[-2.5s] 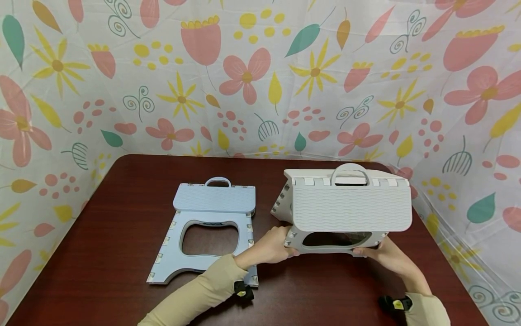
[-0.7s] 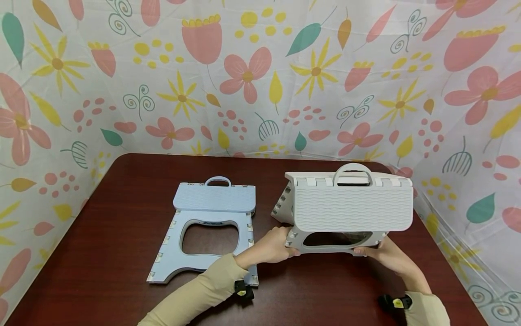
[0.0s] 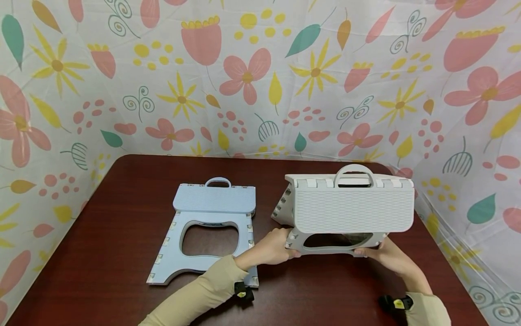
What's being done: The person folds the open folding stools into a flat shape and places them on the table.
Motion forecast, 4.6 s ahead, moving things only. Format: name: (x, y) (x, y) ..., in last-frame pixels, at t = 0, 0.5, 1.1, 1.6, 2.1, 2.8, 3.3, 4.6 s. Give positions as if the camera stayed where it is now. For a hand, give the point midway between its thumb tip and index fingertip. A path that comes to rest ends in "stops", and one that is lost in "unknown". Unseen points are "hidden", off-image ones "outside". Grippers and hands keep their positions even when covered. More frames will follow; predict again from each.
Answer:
right hand: (363, 239) (362, 240) (362, 240) (363, 237) (362, 239) (361, 242) (362, 239) (371, 248)

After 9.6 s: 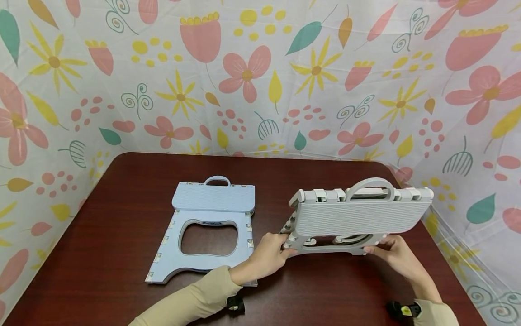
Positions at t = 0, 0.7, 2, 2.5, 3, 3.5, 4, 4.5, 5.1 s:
left hand: (306, 247) (306, 248) (296, 251) (293, 236) (302, 238) stops
right hand: (373, 249) (374, 249) (373, 247) (375, 238) stops

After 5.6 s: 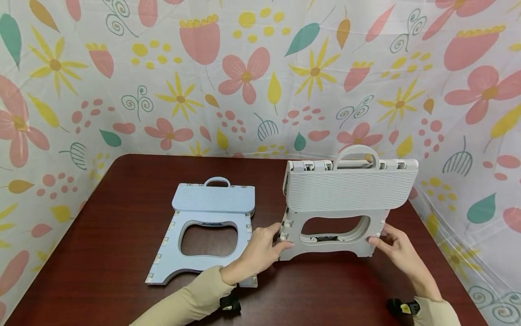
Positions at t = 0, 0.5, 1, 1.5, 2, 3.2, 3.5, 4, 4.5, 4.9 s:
light gray folding stool: (343, 207) (336, 204) (332, 202) (328, 203) (327, 204) (323, 207) (322, 208) (320, 210) (319, 213) (318, 214)
left hand: (299, 241) (298, 237) (299, 233) (299, 234) (299, 234) (296, 238) (296, 239) (290, 244) stops
right hand: (376, 235) (376, 232) (375, 228) (374, 230) (373, 231) (369, 233) stops

